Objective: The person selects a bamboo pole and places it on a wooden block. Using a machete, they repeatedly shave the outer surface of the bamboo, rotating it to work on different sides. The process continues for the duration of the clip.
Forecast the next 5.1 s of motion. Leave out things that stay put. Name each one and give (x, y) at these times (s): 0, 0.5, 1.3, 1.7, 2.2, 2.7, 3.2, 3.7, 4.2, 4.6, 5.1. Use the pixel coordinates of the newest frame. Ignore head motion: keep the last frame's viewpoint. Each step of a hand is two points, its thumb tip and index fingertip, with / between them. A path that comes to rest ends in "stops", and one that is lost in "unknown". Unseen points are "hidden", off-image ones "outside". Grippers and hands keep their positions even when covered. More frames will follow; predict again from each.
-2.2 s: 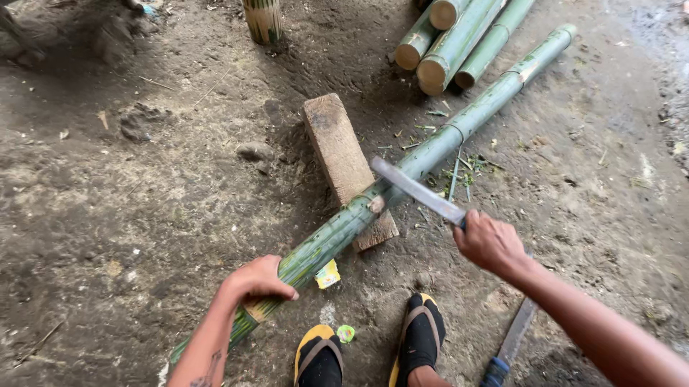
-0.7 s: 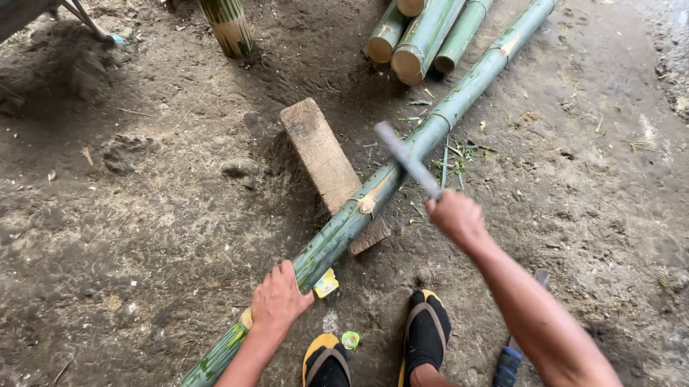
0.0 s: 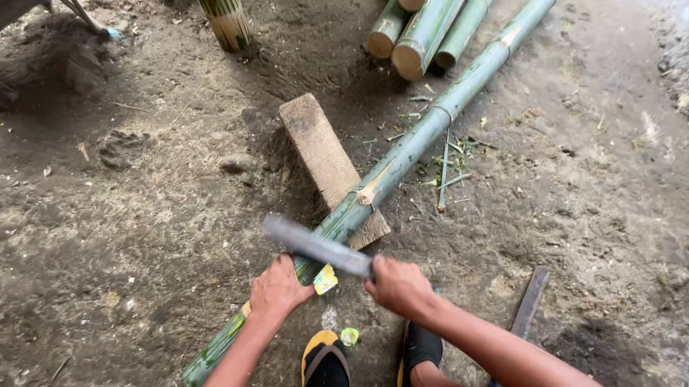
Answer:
machete with blue handle: (326, 252) (339, 234) (340, 230) (357, 213) (373, 201) (361, 215) (402, 184) (386, 203) (379, 206) (401, 185) (355, 224)
left hand: (317, 286)/(288, 269) (310, 287)/(285, 270) (316, 278)/(291, 261) (316, 278)/(290, 258) (311, 282)/(287, 262) (308, 282)/(286, 262) (312, 278)/(284, 255) (319, 288)/(291, 261) (320, 287)/(290, 270) (317, 287)/(292, 273) (316, 277)/(301, 270)
right hand: (368, 275)/(383, 265) (384, 261)/(395, 259) (381, 255)/(397, 245) (398, 238)/(412, 240) (406, 239)/(415, 244) (399, 248)/(409, 251) (427, 234)/(439, 225) (410, 250)/(424, 249) (407, 246)/(420, 244) (422, 229)/(435, 229) (392, 260)/(405, 249)

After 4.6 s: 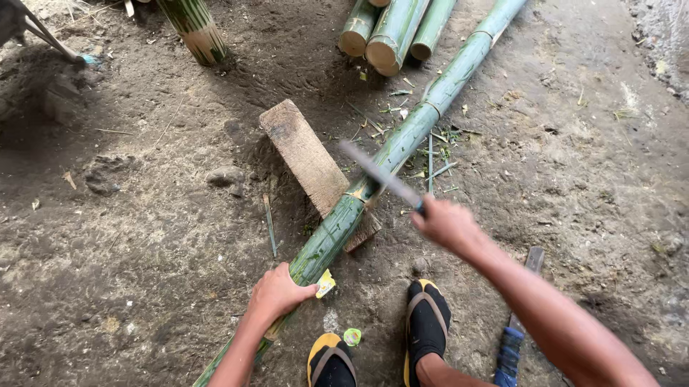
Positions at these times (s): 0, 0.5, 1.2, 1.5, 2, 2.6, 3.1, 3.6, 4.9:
machete with blue handle: (388, 180) (346, 224) (383, 205) (330, 255) (349, 229) (340, 253) (328, 268) (332, 252) (323, 265)
left hand: (314, 290)/(289, 279) (312, 280)/(298, 275) (309, 286)/(296, 283) (311, 282)/(297, 272) (305, 274)/(296, 277) (311, 289)/(282, 278) (306, 290)/(280, 277) (303, 289)/(291, 279) (299, 276)/(294, 276)
right hand: (413, 221)/(426, 219) (386, 255)/(398, 243) (402, 230)/(414, 224) (386, 268)/(393, 253) (398, 259)/(405, 247) (382, 288)/(397, 274) (382, 277)/(395, 261) (381, 272)/(394, 254) (379, 268)/(389, 254)

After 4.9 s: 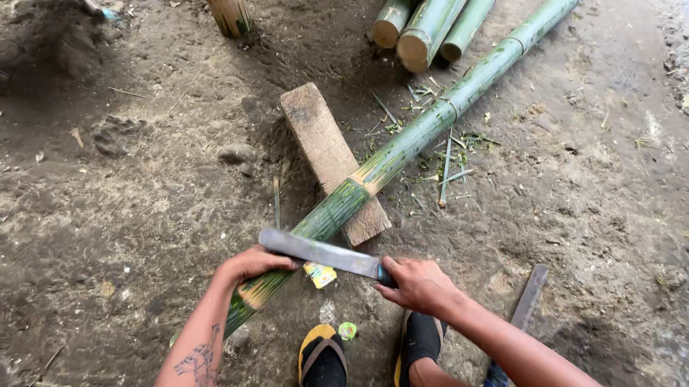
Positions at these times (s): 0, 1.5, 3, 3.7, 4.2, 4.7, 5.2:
long green bamboo pole: (385, 163) (392, 180) (388, 175) (389, 172) (387, 165) stops
machete with blue handle: (328, 256) (340, 251) (327, 259) (407, 172) (440, 157) (374, 189) (370, 188)
yellow wrapper: (321, 274) (321, 274) (321, 274) (321, 274) (321, 274) (321, 274) (332, 260)
left hand: (304, 265)/(298, 264) (307, 282)/(280, 257) (302, 277)/(287, 261) (304, 274)/(295, 261) (298, 267)/(285, 255) (314, 254)/(306, 240) (326, 269)/(320, 270)
right hand: (385, 267)/(397, 253) (392, 277)/(404, 263) (382, 281)/(390, 255) (421, 224)/(438, 227) (449, 199)/(470, 200) (396, 236)/(416, 230) (387, 236)/(409, 228)

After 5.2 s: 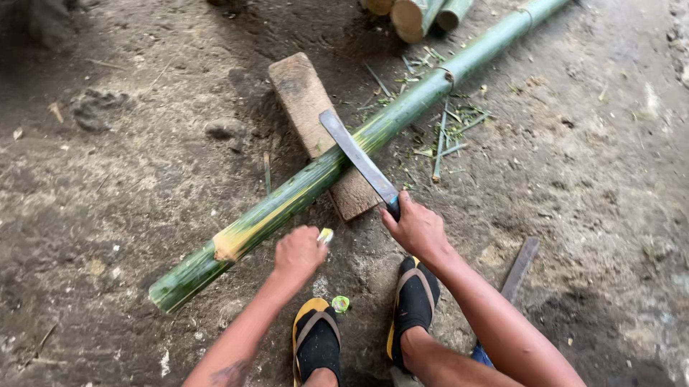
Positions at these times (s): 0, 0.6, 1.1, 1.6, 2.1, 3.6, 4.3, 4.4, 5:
long green bamboo pole: (377, 132) (377, 132) (392, 145) (390, 147) (390, 146) (381, 142) (396, 155) stops
machete with blue handle: (363, 162) (366, 170) (397, 164) (389, 164) (432, 138) (386, 166) (370, 200) (436, 150) (423, 158)
yellow wrapper: (325, 235) (484, 92) stops
left hand: (319, 245)/(313, 246) (341, 191)/(318, 150) (307, 239)/(282, 209) (306, 240)/(278, 221) (304, 237)/(278, 219) (290, 240)/(267, 223) (301, 263)/(273, 243) stops
right hand: (380, 211)/(403, 203) (385, 221)/(404, 213) (415, 208)/(439, 207) (409, 203)/(430, 203) (431, 191)/(445, 196) (409, 208)/(425, 211) (404, 239)/(417, 226) (443, 199)/(459, 206) (444, 202)/(461, 204)

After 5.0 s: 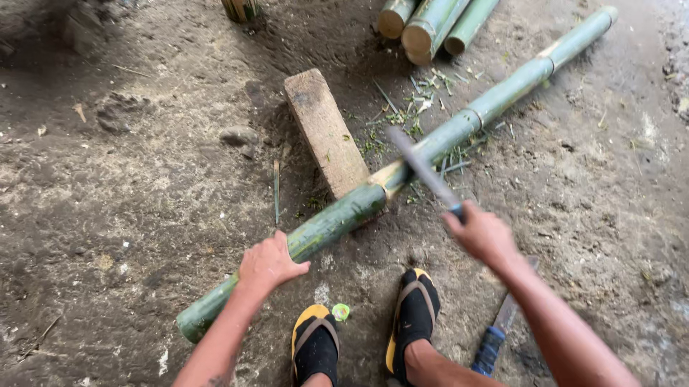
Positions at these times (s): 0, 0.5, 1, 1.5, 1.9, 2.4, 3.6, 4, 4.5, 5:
long green bamboo pole: (405, 169) (403, 164) (399, 166) (406, 165) (379, 179) (339, 180) (341, 226) stops
machete with blue handle: (427, 174) (417, 178) (397, 185) (453, 157) (413, 172) (410, 177) (370, 183) (430, 151) (375, 177) (338, 217)
left hand: (306, 269)/(279, 252) (303, 266)/(279, 248) (302, 262)/(282, 248) (336, 244)/(316, 206) (322, 249)/(315, 224) (335, 206)/(317, 170) (332, 261)/(311, 237) (325, 265)/(303, 242) stops
right hand: (447, 217)/(463, 221) (435, 227)/(452, 232) (423, 235)/(440, 238) (461, 204)/(474, 212) (432, 223)/(448, 222) (418, 232)/(437, 228) (399, 226)/(412, 224) (447, 195)/(459, 200) (397, 226)/(411, 221) (386, 244)/(398, 226)

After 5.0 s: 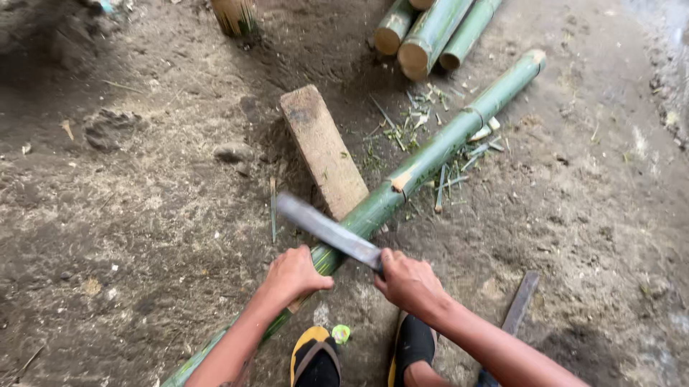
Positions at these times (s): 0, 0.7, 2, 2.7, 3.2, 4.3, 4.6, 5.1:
long green bamboo pole: (338, 245) (325, 248) (326, 245) (325, 248) (326, 244) stops
machete with blue handle: (336, 234) (431, 169) (360, 217) (363, 223) (427, 188) (346, 239) (437, 173) (416, 180)
left hand: (329, 285)/(304, 259) (310, 289)/(289, 265) (316, 281)/(294, 256) (320, 278)/(295, 248) (319, 276)/(293, 252) (315, 273)/(294, 250) stops
right hand: (385, 262)/(397, 243) (443, 216)/(455, 218) (408, 249)/(416, 242) (399, 265)/(413, 257) (442, 238)/(455, 243) (400, 266)/(408, 258) (453, 218)/(465, 226) (440, 229)/(450, 231)

